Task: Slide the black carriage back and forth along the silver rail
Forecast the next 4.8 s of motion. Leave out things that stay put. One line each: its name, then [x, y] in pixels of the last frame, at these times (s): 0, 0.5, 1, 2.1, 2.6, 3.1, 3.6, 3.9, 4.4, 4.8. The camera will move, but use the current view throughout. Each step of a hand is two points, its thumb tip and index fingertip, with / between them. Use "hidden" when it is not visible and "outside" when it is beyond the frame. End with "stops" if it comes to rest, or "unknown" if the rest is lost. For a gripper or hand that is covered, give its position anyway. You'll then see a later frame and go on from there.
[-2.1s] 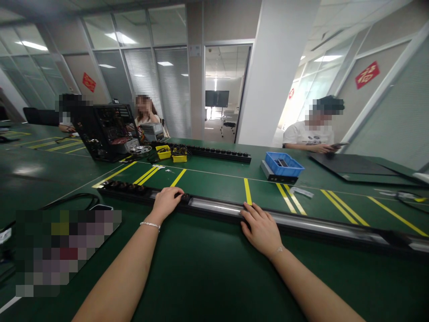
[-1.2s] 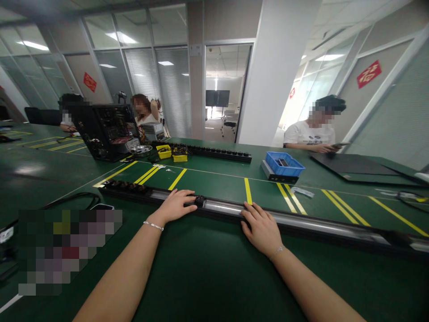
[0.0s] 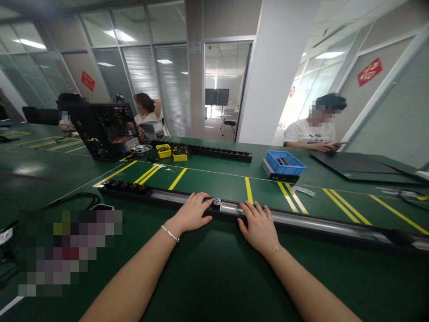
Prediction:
black carriage block: [217, 205] [221, 205] [230, 206] [250, 209] [269, 212] hidden hidden hidden hidden hidden
left hand: [210, 218]/[214, 201] [214, 220]/[217, 204] [215, 222]/[224, 206] stops
right hand: [241, 218]/[240, 205] [240, 218]/[240, 205] [237, 226]/[225, 211] [240, 219]/[243, 213] [249, 216]/[262, 220] [267, 212]/[282, 223] [272, 211]/[286, 223] [274, 210]/[287, 222] [287, 209]/[303, 219] [310, 209]/[329, 221]

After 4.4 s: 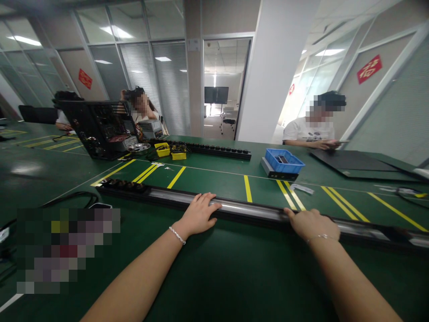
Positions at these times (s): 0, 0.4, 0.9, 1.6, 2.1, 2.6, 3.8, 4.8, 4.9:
black carriage block: hidden hidden [362, 230] [371, 231] [381, 233] stops
black carriage block: [146, 190] [146, 190] [146, 190] [146, 190] [146, 190] [145, 189] [150, 189] [161, 191] [164, 191]
left hand: [215, 219]/[221, 206] [215, 220]/[221, 206] [218, 219]/[221, 205] [220, 216]/[220, 202] [202, 197]/[203, 191] [158, 189]/[147, 183] [160, 189]/[155, 187] [171, 187]/[165, 187] [172, 187]/[166, 188]
right hand: [286, 207]/[302, 217] [309, 207]/[328, 219] [334, 210]/[359, 223] [341, 209]/[351, 211] [242, 219]/[238, 207] stops

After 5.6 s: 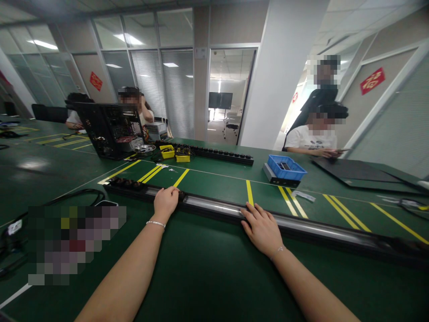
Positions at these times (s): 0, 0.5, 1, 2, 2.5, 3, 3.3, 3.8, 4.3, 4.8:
black carriage block: [181, 197] [185, 197] [187, 198] [192, 198] [193, 199] [195, 200] [198, 200] [202, 202] [204, 201] [207, 202]
left hand: [174, 191]/[179, 193] [176, 194]/[181, 194] [181, 194]/[185, 192] [185, 195]/[187, 195] [187, 196]/[188, 197] [189, 198]/[192, 198] [191, 202]/[195, 200] [195, 207]/[198, 201] [200, 207]/[201, 203] [202, 208]/[204, 203]

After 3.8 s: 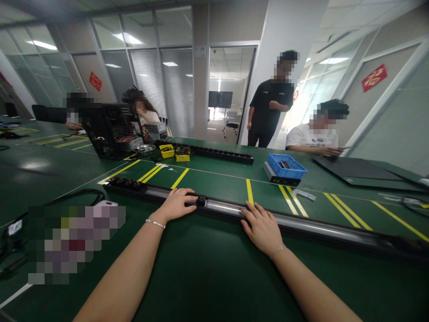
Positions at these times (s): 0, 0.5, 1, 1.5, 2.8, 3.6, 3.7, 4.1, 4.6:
black carriage block: [202, 201] [203, 201] [206, 201] [208, 203] [217, 204] [223, 206] [224, 206] [227, 206] [230, 207]
left hand: [195, 207]/[198, 200] [199, 206]/[201, 202] [202, 207]/[203, 202] [202, 208]/[205, 203] [210, 215]/[214, 205] [215, 220]/[221, 207] [215, 221]/[221, 208] [215, 222]/[223, 210] [218, 225]/[227, 209]

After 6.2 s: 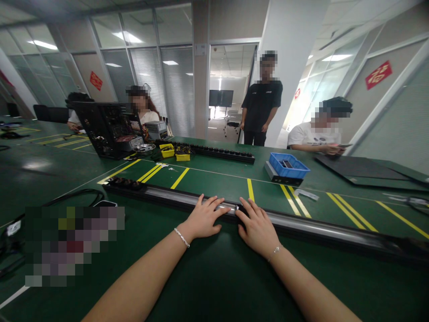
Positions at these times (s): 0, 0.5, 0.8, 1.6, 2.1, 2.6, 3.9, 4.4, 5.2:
black carriage block: [241, 210] [250, 211] [260, 212] [279, 218] [299, 222] [315, 225] hidden hidden [370, 239]
right hand: [242, 225]/[235, 213] [243, 223]/[239, 217] [247, 222]/[245, 220] [256, 226]/[257, 216] [275, 233]/[281, 226] [288, 240]/[294, 227] [309, 225]/[313, 232] [330, 220]/[347, 232] [337, 225]/[372, 234]

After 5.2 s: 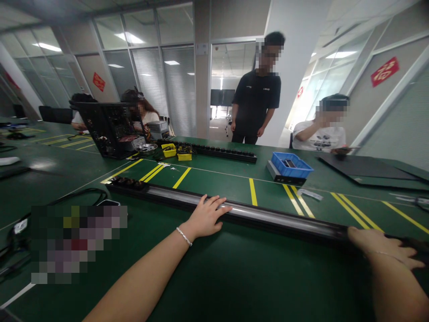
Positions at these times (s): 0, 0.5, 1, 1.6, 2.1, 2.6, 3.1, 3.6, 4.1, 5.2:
black carriage block: [377, 241] [394, 244] stops
black carriage block: [145, 187] [145, 187] [145, 187] [143, 187] [151, 188] [160, 189] [168, 191] [178, 193] [186, 196] [195, 198]
left hand: [221, 224]/[231, 208] [225, 219]/[230, 204] [177, 188]/[173, 180] [155, 188]/[145, 184] [158, 188]/[149, 187] [165, 189]/[158, 189] [174, 190]/[167, 186] [185, 192]/[181, 189] [193, 194]/[189, 190] [198, 200]/[199, 191]
right hand: [341, 225]/[378, 235] [250, 218]/[245, 204] [241, 224]/[235, 212] stops

